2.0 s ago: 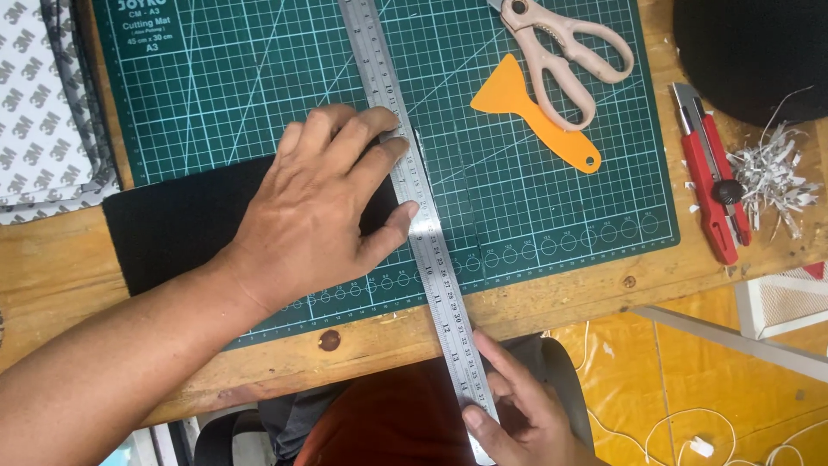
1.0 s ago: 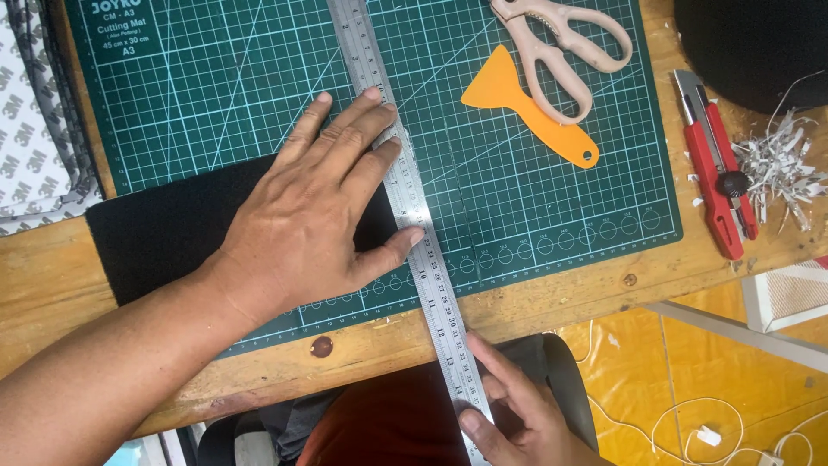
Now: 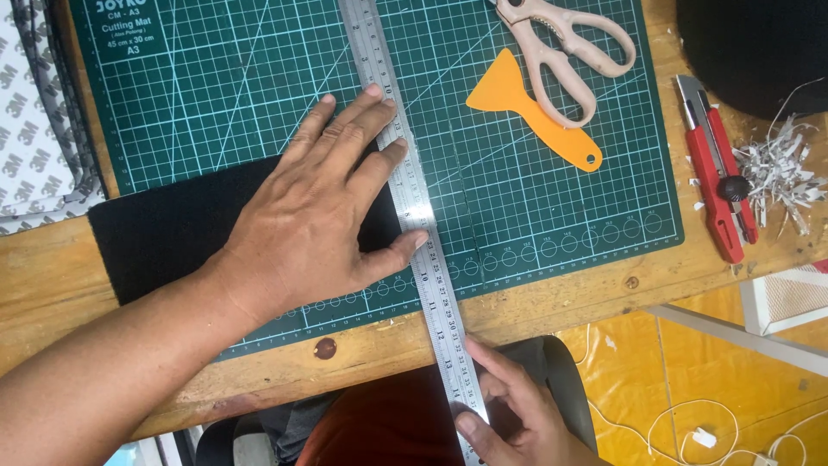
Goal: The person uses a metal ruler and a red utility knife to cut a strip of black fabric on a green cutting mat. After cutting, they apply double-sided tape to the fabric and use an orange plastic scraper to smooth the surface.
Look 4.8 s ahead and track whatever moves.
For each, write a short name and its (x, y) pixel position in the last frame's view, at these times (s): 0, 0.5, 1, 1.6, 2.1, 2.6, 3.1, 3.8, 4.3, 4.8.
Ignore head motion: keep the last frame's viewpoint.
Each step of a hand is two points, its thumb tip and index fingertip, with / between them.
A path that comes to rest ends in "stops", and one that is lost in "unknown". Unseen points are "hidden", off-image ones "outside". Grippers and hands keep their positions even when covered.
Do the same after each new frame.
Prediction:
red utility knife: (719, 170) (719, 170) (719, 170) (719, 170) (719, 170) (719, 170) (719, 170) (712, 146) (702, 148) (822, 124)
right hand: (463, 421)/(470, 339) (458, 425)/(468, 342) (456, 429)/(469, 344) (452, 434)/(466, 345) (452, 430)/(465, 345) (454, 429)/(467, 344) (561, 350)/(562, 323) (698, 162)/(740, 136) (701, 166)/(736, 141) (778, 152)/(795, 152)

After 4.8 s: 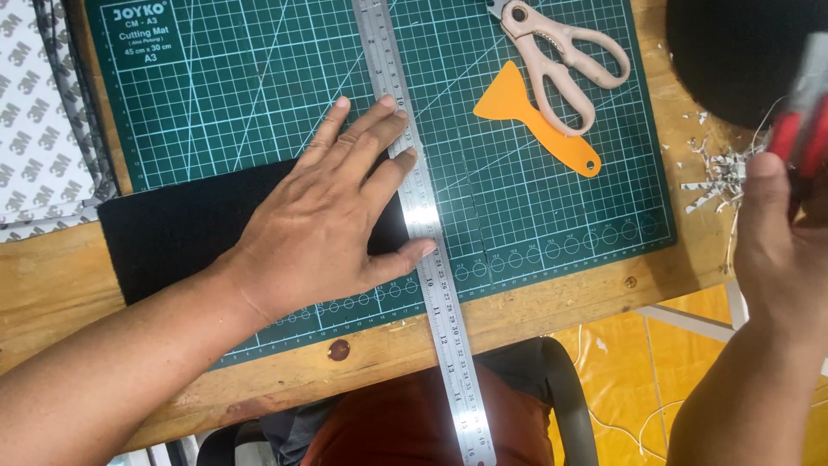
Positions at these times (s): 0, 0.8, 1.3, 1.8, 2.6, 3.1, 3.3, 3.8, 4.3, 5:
metal ruler: (423, 224) (430, 222) (425, 221) (424, 222) (424, 222) (423, 220) (423, 219) (423, 216) (422, 216) (410, 211)
red utility knife: (800, 136) (504, 223) (498, 217) (449, 204) (432, 204) (429, 197) (431, 207) (447, 261) (460, 300) (519, 284)
right hand: (761, 162)/(776, 162) (498, 273)/(524, 183) (483, 265)/(511, 178) (445, 257)/(463, 169) (432, 262)/(444, 170) (428, 267)/(440, 180) (433, 278)/(442, 192) (449, 332)/(461, 245) (461, 373)/(473, 287) (525, 336)/(533, 246)

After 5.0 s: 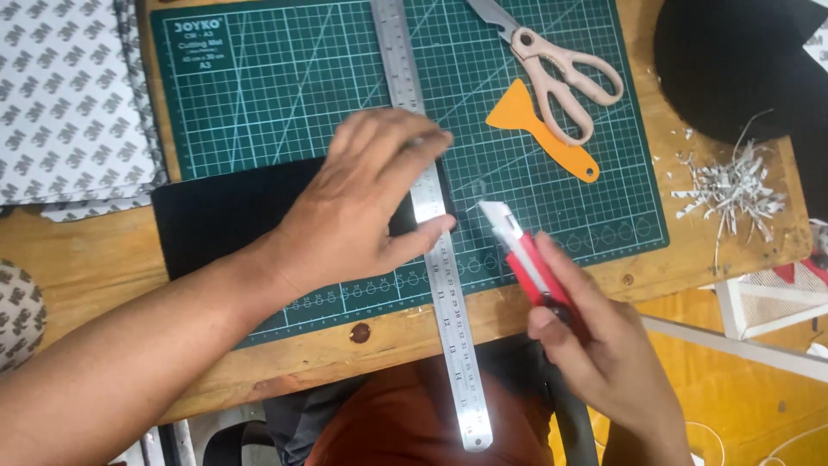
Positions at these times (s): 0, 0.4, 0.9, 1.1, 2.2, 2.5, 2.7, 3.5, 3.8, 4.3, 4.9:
metal ruler: (430, 210) (437, 221) (437, 221) (437, 221) (437, 221) (437, 221) (442, 228) (509, 152) stops
red utility knife: (533, 271) (509, 264) (666, 152) (657, 147) (623, 167) stops
black fabric strip with 3M tape backing: (272, 211) (272, 211) (272, 211) (272, 211) (272, 211) (315, 211) (321, 207) (349, 240) (387, 230) (367, 181) (363, 181)
orange plastic scraper: (540, 131) (540, 131) (540, 131) (540, 131) (540, 131) (540, 131) (540, 131) (551, 127) (553, 131) (584, 172) (484, 264)
left hand: (452, 228)/(447, 143) (450, 212)/(459, 198) (425, 169)/(404, 190) (451, 203)/(410, 227) (437, 248)/(419, 271) (364, 238)/(321, 129) (362, 243)/(329, 128) (356, 247)/(337, 238) (371, 262)/(383, 286) (342, 225)/(353, 175) (384, 251)/(349, 136)
right hand: (537, 321)/(544, 239) (513, 312)/(512, 237) (650, 185)/(676, 161) (650, 168)/(682, 141) (716, 188)/(710, 178) (650, 232)/(650, 191) (442, 341)/(419, 286) (572, 159)/(600, 133) (572, 170)/(603, 133) (599, 201)/(611, 192) (497, 302)/(482, 241)

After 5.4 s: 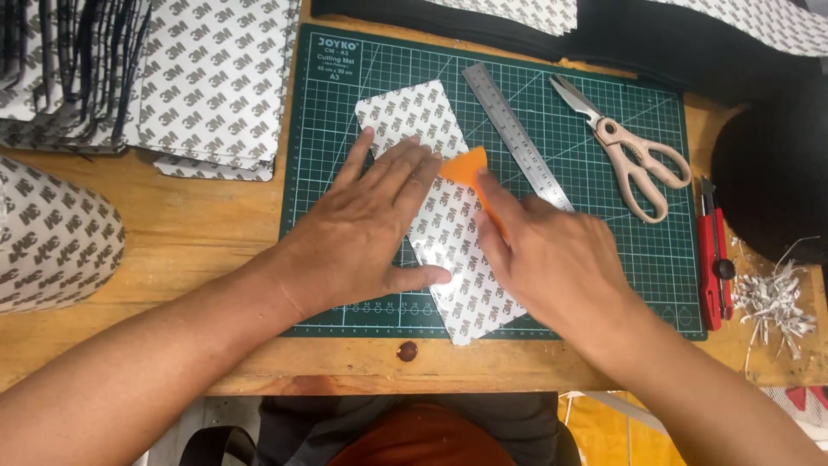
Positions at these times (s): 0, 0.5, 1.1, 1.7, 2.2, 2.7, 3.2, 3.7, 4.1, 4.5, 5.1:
black fabric strip with 3M tape backing: (442, 211) (444, 213) (446, 219) (439, 215) (443, 214) (437, 211) (441, 209) (450, 210) (444, 224) (442, 261) (621, 212)
orange plastic scraper: (480, 188) (449, 103) (396, 116) (449, 205) (493, 335) (444, 267) (534, 322) (592, 367) (623, 340) (628, 316) (708, 339)
left hand: (448, 283)/(440, 158) (447, 282)/(431, 176) (454, 279)/(424, 204) (401, 194)/(405, 185) (389, 187)/(410, 163) (397, 183)/(404, 127) (432, 234)/(410, 164) (436, 258)/(438, 177) (422, 364)/(474, 256) (405, 382)/(468, 303) (489, 205)/(485, 231)
right hand: (483, 217)/(479, 175) (451, 131)/(452, 90) (404, 143)/(394, 105) (455, 235)/(447, 191) (512, 376)/(495, 317) (465, 310)/(443, 261) (550, 378)/(529, 323) (601, 414)/(595, 340) (620, 390)/(620, 323) (624, 367)/(624, 303) (697, 392)/(660, 325)

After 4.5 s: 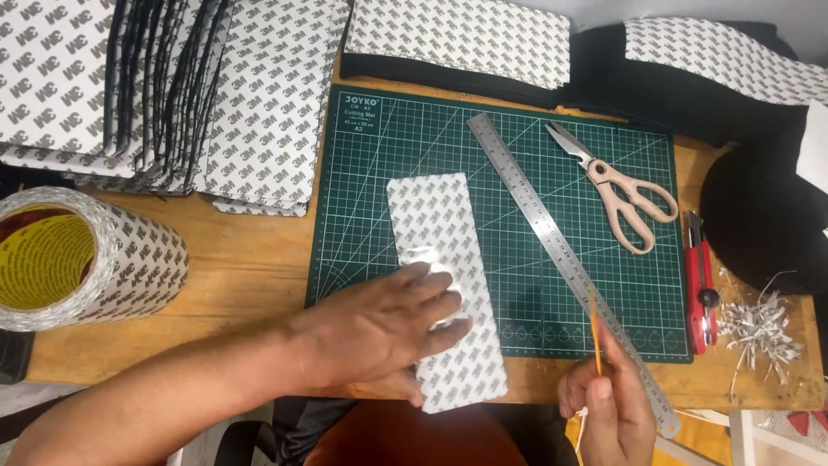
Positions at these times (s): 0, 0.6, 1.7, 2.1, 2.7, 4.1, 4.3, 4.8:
black fabric strip with 3M tape backing: (444, 287) (510, 285) (418, 262) stops
orange plastic scraper: (596, 340) (655, 360) (452, 263) (431, 180) (416, 175) (435, 201) (438, 183) (435, 197)
left hand: (411, 390)/(466, 324) (449, 278)/(453, 288) (431, 364)/(418, 316) (425, 358)/(416, 318) (425, 358)/(415, 316) (430, 363)/(413, 313) (431, 363)/(414, 312) (435, 369)/(414, 310)
right hand: (598, 384)/(603, 328) (657, 408)/(633, 349) (449, 301)/(447, 253) (428, 211)/(429, 174) (413, 209)/(412, 175) (431, 226)/(433, 190) (435, 213)/(435, 180) (432, 225)/(431, 191)

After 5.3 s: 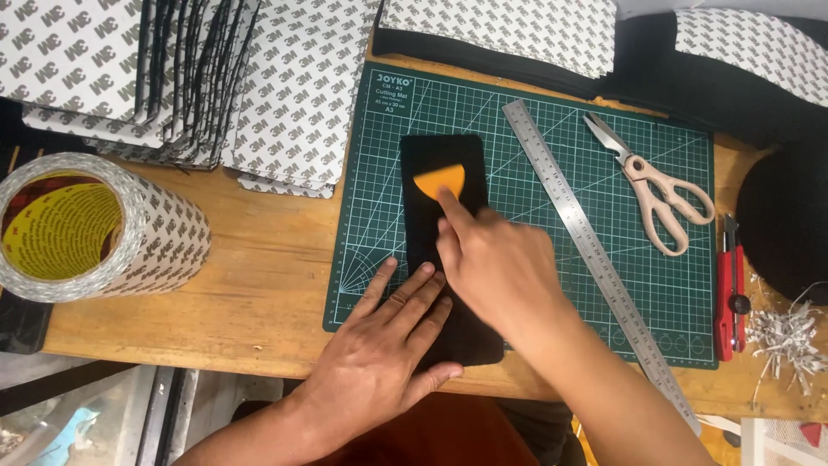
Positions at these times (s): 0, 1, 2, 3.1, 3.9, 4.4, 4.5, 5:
black fabric strip with 3M tape backing: (442, 250) (444, 243) (437, 183) (441, 182) (443, 183) (444, 227) (438, 229) (431, 232)
orange plastic scraper: (445, 193) (461, 202) (469, 230) (448, 249) (502, 270) (598, 284) (591, 284) (535, 234)
left hand: (469, 368)/(446, 302) (411, 205)/(445, 165) (423, 156)/(433, 109) (434, 177)/(429, 131) (442, 187)/(438, 136) (462, 241)/(403, 224) (470, 254)/(437, 227) (468, 270)/(481, 233)
right hand: (442, 223)/(439, 187) (463, 242)/(462, 209) (479, 281)/(466, 233) (462, 308)/(438, 257) (507, 324)/(492, 274) (602, 335)/(600, 287) (588, 335)/(585, 290) (530, 278)/(526, 241)

